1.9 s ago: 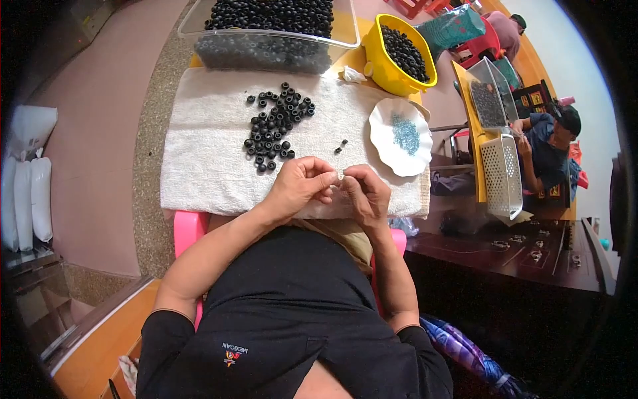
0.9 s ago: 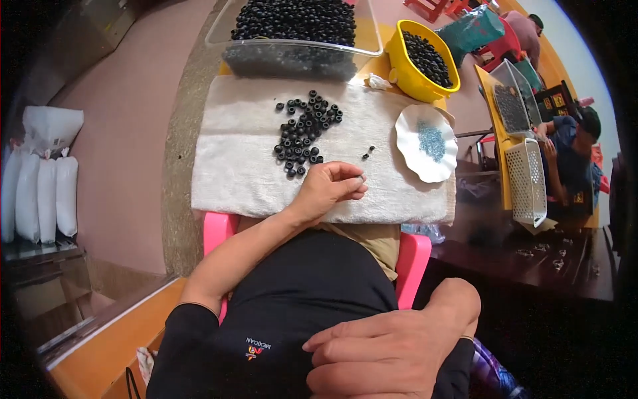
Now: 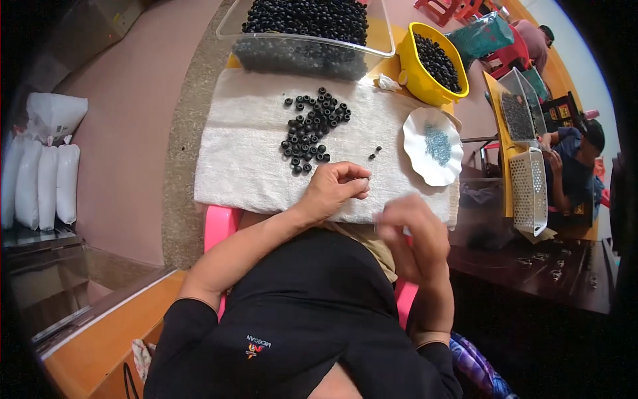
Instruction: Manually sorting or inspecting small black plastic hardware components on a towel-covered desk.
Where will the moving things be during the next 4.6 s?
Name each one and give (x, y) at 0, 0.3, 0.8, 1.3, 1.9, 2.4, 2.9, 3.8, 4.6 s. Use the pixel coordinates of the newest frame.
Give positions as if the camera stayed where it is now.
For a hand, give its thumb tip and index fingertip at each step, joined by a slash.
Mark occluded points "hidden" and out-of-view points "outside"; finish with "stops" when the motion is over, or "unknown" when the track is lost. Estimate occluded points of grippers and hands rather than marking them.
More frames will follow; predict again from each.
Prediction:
small black plastic plug: (372, 157) (372, 157) (372, 157) (372, 157) (372, 157) (372, 157) (372, 157) (374, 175) hidden
left hand: (366, 182)/(368, 178) (367, 186)/(371, 180) (367, 192)/(370, 185) (368, 193)/(370, 188) (369, 195)/(367, 192) (368, 192)/(366, 189) (367, 185)/(365, 183) (368, 184)/(367, 180) (368, 188)/(373, 180)
right hand: (384, 225)/(385, 222) (392, 184)/(390, 187) (380, 184)/(378, 187) (377, 187)/(376, 189) (377, 188)/(375, 192) (375, 189)/(371, 186) (383, 162)/(380, 152) (378, 177)/(378, 174) (372, 181)/(373, 176)

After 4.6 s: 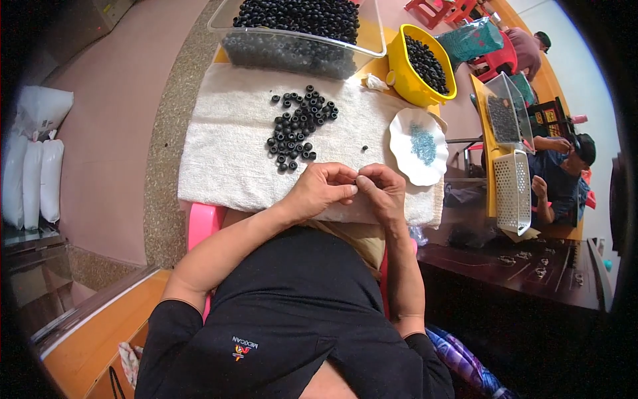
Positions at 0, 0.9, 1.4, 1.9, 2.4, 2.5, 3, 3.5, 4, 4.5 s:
right hand: (358, 180)/(359, 175) (363, 178)/(366, 176) (370, 179)/(372, 175) (365, 185)/(370, 178) (359, 188)/(366, 181) (359, 186)/(365, 182) (359, 193)/(365, 178) (354, 187)/(370, 170) (358, 188)/(374, 170) (356, 194)/(362, 176)

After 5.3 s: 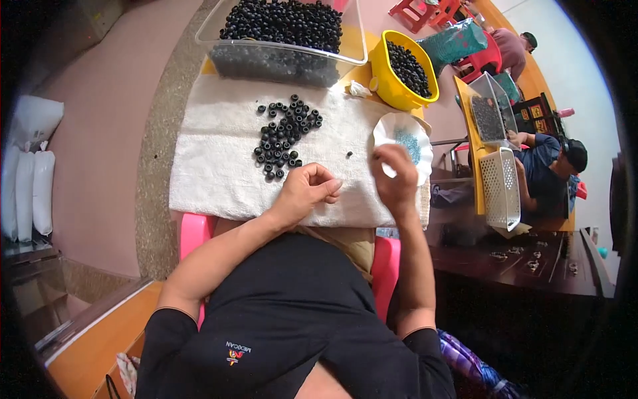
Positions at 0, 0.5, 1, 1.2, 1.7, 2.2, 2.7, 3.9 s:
round black plastic cap: hidden hidden (319, 126) (323, 129) (340, 179) hidden hidden hidden
right hand: (377, 160)/(378, 151) (370, 128)/(369, 117) (323, 131)/(321, 122) (325, 133)/(324, 126) (338, 185)/(341, 171) (337, 190)/(340, 173) (337, 190)/(342, 174) (403, 160)/(402, 156)

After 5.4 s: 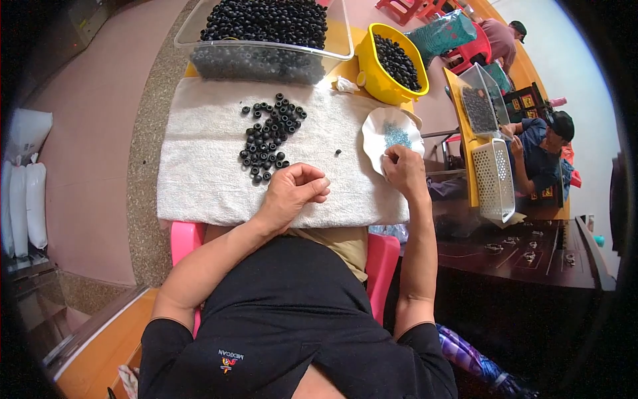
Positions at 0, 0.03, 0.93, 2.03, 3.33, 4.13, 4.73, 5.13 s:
small black plastic plug: (338, 152) (338, 152) (338, 152) (338, 152) (338, 152) hidden hidden (335, 183)
right hand: (389, 158)/(391, 155) (389, 159)/(390, 155) (384, 168)/(384, 163) (335, 185)/(333, 183) (347, 161)/(348, 152) (338, 174)/(335, 168) (335, 179)/(335, 175) (337, 184)/(339, 179)

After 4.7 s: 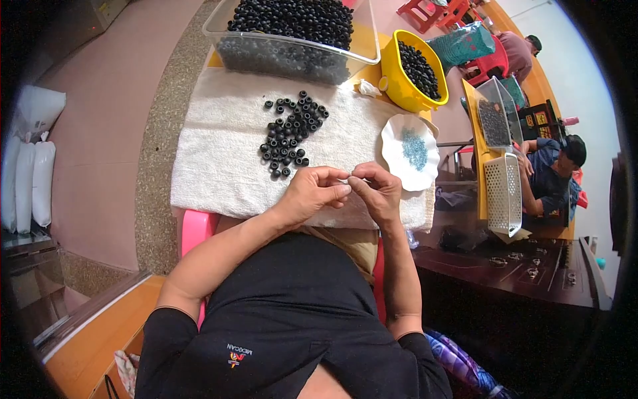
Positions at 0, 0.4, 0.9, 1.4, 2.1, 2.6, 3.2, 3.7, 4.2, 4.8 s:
left hand: (346, 189)/(350, 178) (348, 190)/(350, 186) (348, 193)/(349, 191) (349, 193)/(349, 191) (348, 190)/(348, 188) (348, 188)/(348, 186) (343, 177)/(345, 177) (345, 186)/(343, 182) stops
right hand: (352, 181)/(353, 176) (354, 185)/(356, 180) (354, 188)/(354, 186) (353, 189)/(352, 187) (354, 193)/(352, 182) (346, 196)/(354, 175) (349, 191)/(370, 165) (348, 194)/(363, 169) (347, 194)/(351, 175) (347, 195)/(360, 169)

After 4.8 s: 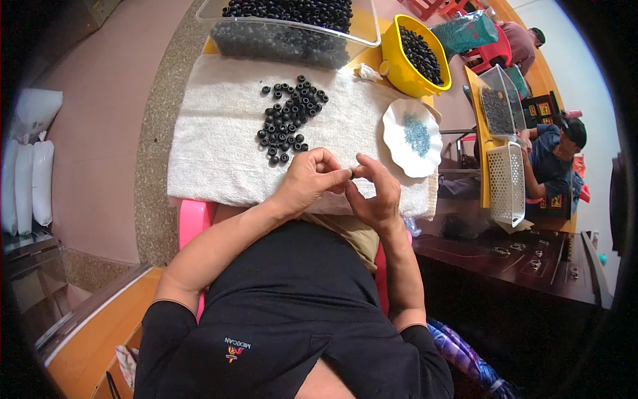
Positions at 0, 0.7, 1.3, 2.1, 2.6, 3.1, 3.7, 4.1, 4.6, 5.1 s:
round black plastic cap: hidden hidden hidden hidden (319, 118) (332, 119) hidden hidden hidden hidden
left hand: (347, 172)/(341, 171) (341, 162)/(341, 164) (343, 170)/(342, 172) (350, 171)/(347, 175) (351, 173)/(348, 174) (351, 172)/(348, 174) (352, 172)/(349, 174) (353, 172)/(349, 174) (353, 173)/(348, 176) (355, 177)/(352, 181)
right hand: (348, 181)/(361, 155) (357, 173)/(371, 150) (414, 126)/(417, 115) (330, 121)/(326, 100) (328, 132)/(319, 117) (341, 136)/(335, 129) (328, 114)/(321, 103) (335, 122)/(313, 112) (363, 24)/(355, 17) (303, 42)/(298, 41)

